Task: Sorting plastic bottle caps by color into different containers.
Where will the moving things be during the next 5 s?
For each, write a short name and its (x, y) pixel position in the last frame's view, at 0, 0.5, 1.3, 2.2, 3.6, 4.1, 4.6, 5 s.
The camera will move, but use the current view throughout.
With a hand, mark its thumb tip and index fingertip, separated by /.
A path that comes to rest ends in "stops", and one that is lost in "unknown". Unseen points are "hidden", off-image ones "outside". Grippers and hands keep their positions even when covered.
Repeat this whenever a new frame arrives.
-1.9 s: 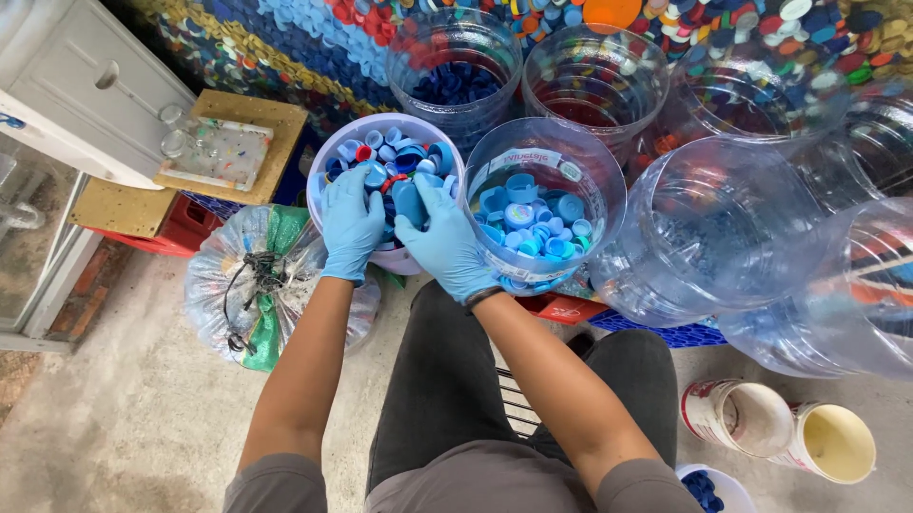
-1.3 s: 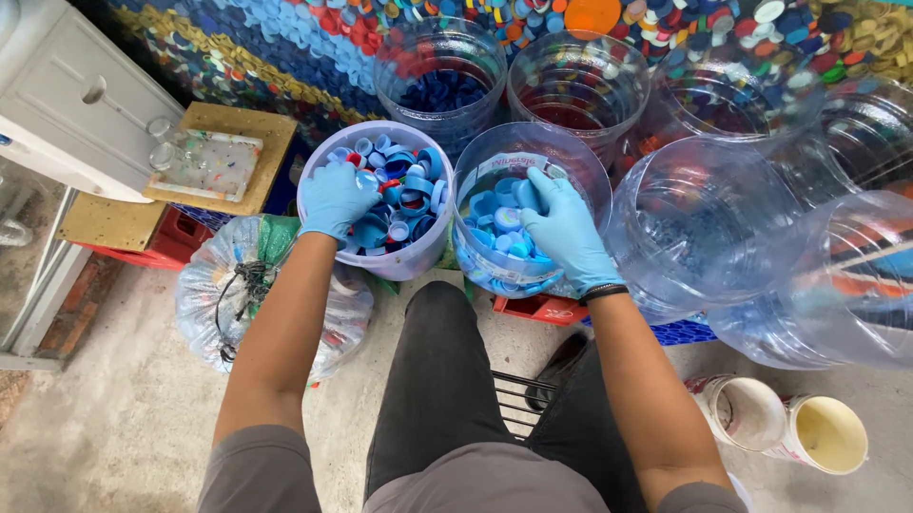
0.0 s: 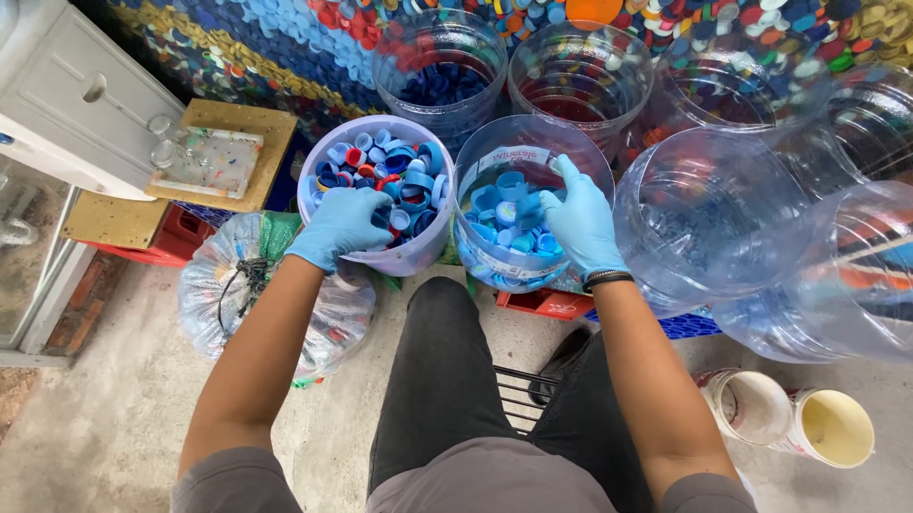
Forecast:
large blue cap: hidden hidden hidden (412, 186) (465, 179) hidden hidden hidden
left hand: (389, 234)/(391, 204) (387, 208)/(396, 188) (409, 195)/(412, 179) (407, 168)/(408, 166) (457, 181)/(473, 151) (401, 233)/(405, 202) (411, 236)/(424, 209) (414, 238)/(413, 214)
right hand: (541, 193)/(556, 156) (499, 213)/(504, 181) (544, 214)/(578, 154) (439, 229)/(452, 164) (449, 193)/(466, 160) (545, 199)/(568, 155) (518, 207)/(532, 171) (511, 208)/(525, 173)

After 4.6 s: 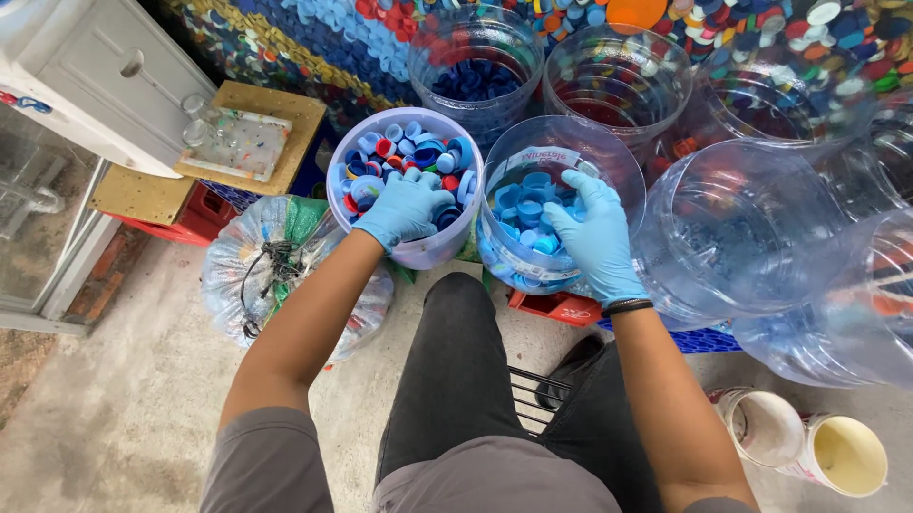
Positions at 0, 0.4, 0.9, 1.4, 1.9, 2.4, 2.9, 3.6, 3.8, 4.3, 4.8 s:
large blue cap: hidden hidden hidden (430, 186) (510, 181) hidden hidden hidden hidden hidden hidden
wide pale blue cap: hidden hidden hidden hidden hidden hidden (446, 162) (486, 176) (539, 180) hidden hidden
pale blue bottle cap: hidden hidden hidden hidden hidden hidden hidden hidden hidden (430, 181) (503, 168)
left hand: (434, 229)/(449, 204) (438, 232)/(439, 207) (436, 230)/(432, 188) (440, 224)/(429, 166) (526, 181)/(513, 135) (473, 177)/(449, 183) (436, 156)/(425, 165) (471, 145)/(471, 168) (430, 179)/(432, 167) (425, 210)/(422, 197) (505, 184)/(504, 170)
right hand: (546, 207)/(563, 172) (540, 208)/(557, 174) (536, 209)/(551, 175) (515, 209)/(529, 175) (480, 193)/(499, 147) (577, 194)/(609, 153) (555, 195)/(576, 158) (475, 199)/(481, 142) (524, 202)/(533, 151) (542, 208)/(555, 168) (509, 166)/(516, 147)

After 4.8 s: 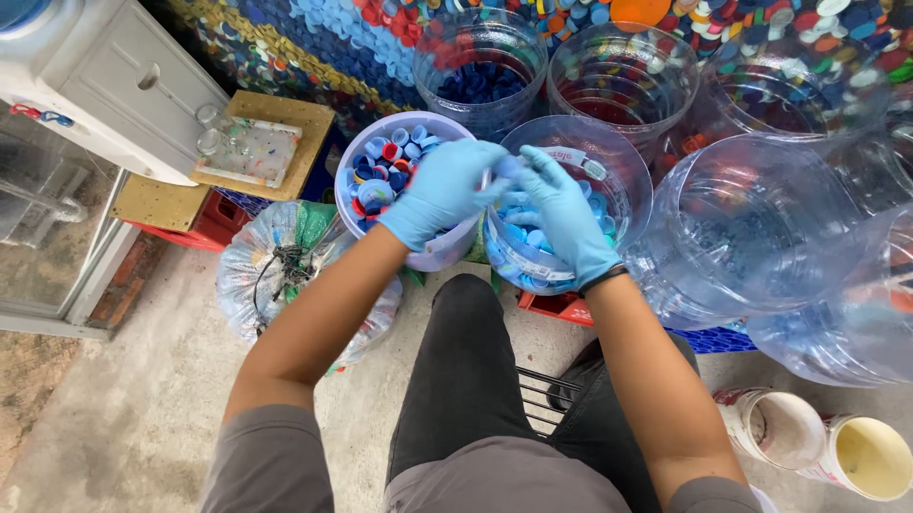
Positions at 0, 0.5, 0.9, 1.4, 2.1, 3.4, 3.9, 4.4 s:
light blue bottle cap: hidden hidden (435, 182) (537, 179) hidden hidden hidden hidden
left hand: (510, 184)/(508, 170) (437, 185)/(437, 184) (443, 193)/(439, 195) (485, 172)/(481, 175) (463, 201)/(452, 195) (438, 189)/(436, 177) (495, 188)/(487, 174) (463, 157)/(446, 157)
right hand: (512, 166)/(519, 147) (560, 189)/(578, 161) (545, 200)/(550, 167) (531, 190)/(534, 157) (559, 201)/(564, 166) (569, 203)/(576, 166) (512, 216)/(518, 165) (560, 207)/(566, 163)

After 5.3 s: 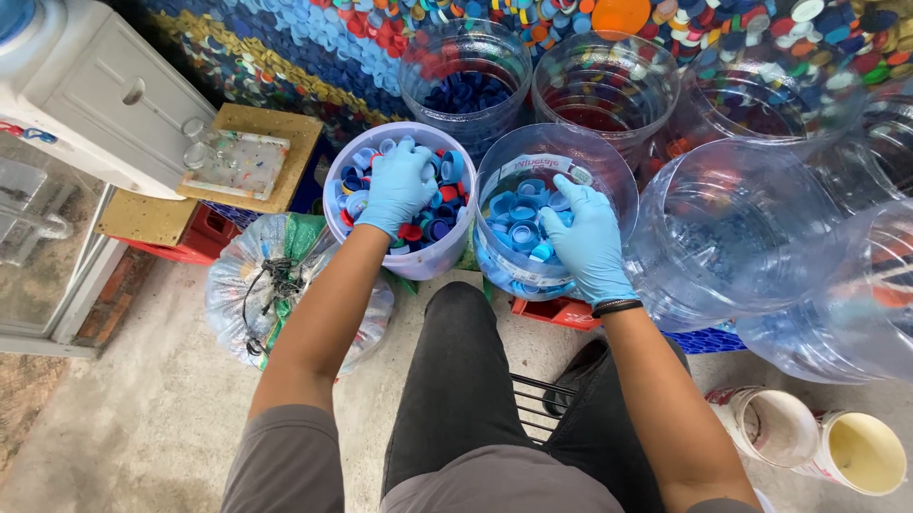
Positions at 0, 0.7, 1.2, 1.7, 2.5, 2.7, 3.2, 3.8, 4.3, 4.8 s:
light blue bottle cap: hidden hidden hidden hidden (481, 190) (508, 198) hidden hidden hidden hidden
left hand: (431, 179)/(428, 161) (438, 190)/(439, 174) (448, 186)/(447, 167) (476, 189)/(470, 183) (486, 176)/(478, 185) (511, 183)/(510, 194) (402, 212)/(406, 211) (394, 205)/(397, 199) (412, 183)/(417, 171) (501, 203)/(510, 175)
right hand: (545, 210)/(555, 174) (540, 210)/(546, 180) (528, 215)/(533, 180) (536, 210)/(537, 168) (499, 219)/(509, 173) (495, 210)/(507, 168) (566, 211)/(576, 170) (559, 207)/(570, 177) (522, 218)/(531, 182) (507, 189)/(520, 182)

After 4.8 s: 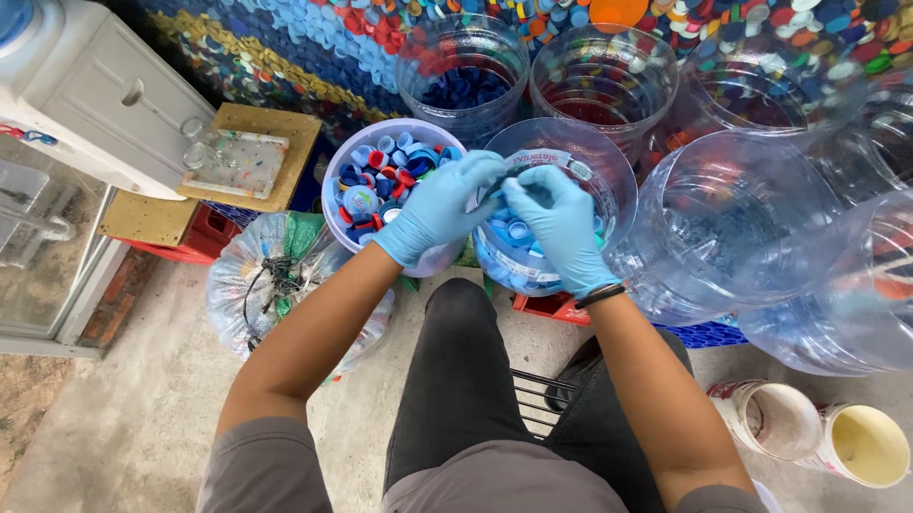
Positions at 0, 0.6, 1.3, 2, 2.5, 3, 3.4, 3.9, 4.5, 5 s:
pale blue bottle cap: hidden hidden (403, 146) (527, 179) hidden hidden hidden hidden hidden hidden
left hand: (498, 199)/(506, 171) (414, 157)/(421, 131) (403, 145)/(406, 144) (523, 177)/(523, 156) (404, 155)/(411, 143) (405, 165)/(399, 162) (402, 151)/(397, 140) (498, 174)/(491, 153) (390, 216)/(394, 216) (409, 240)/(404, 229)
right hand: (504, 185)/(516, 177) (561, 203)/(569, 175) (558, 203)/(567, 176) (512, 189)/(521, 153) (554, 201)/(554, 183) (551, 200)/(550, 179) (535, 201)/(540, 174) (498, 199)/(508, 157) (564, 201)/(562, 175) (552, 201)/(552, 175)

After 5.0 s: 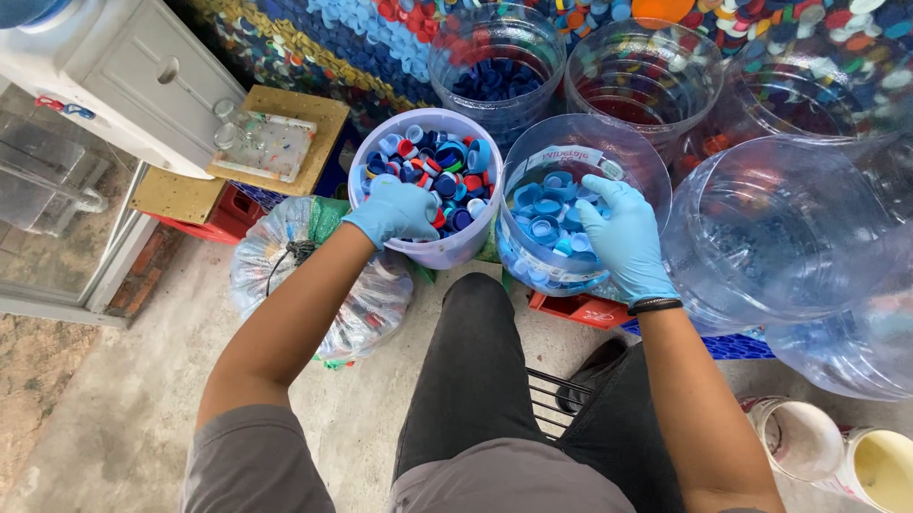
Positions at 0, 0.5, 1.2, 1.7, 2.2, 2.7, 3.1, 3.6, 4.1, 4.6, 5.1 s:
green bottle cap: hidden hidden (456, 166) (471, 185) (483, 191) (496, 187) (577, 169) (753, 199) hidden hidden hidden
red bottle cap: hidden hidden hidden hidden hidden hidden hidden hidden (471, 183) (470, 184) (567, 145)
left hand: (432, 235)/(427, 224) (427, 226)/(429, 208) (454, 196)/(457, 180) (470, 179)/(473, 165) (481, 186)/(485, 165) (472, 185)/(476, 165) (519, 199)/(533, 184) (435, 187)/(436, 182) (441, 216)/(459, 196) (466, 185)/(470, 176) (510, 164)/(515, 151)
right hand: (581, 203)/(583, 177) (574, 208)/(577, 181) (440, 201)/(448, 165) (513, 184)/(522, 153) (479, 214)/(482, 166) (494, 200)/(492, 168) (565, 184)/(576, 152) (745, 215)/(753, 182) (773, 217)/(799, 178) (560, 220)/(565, 184) (556, 152)/(566, 118)

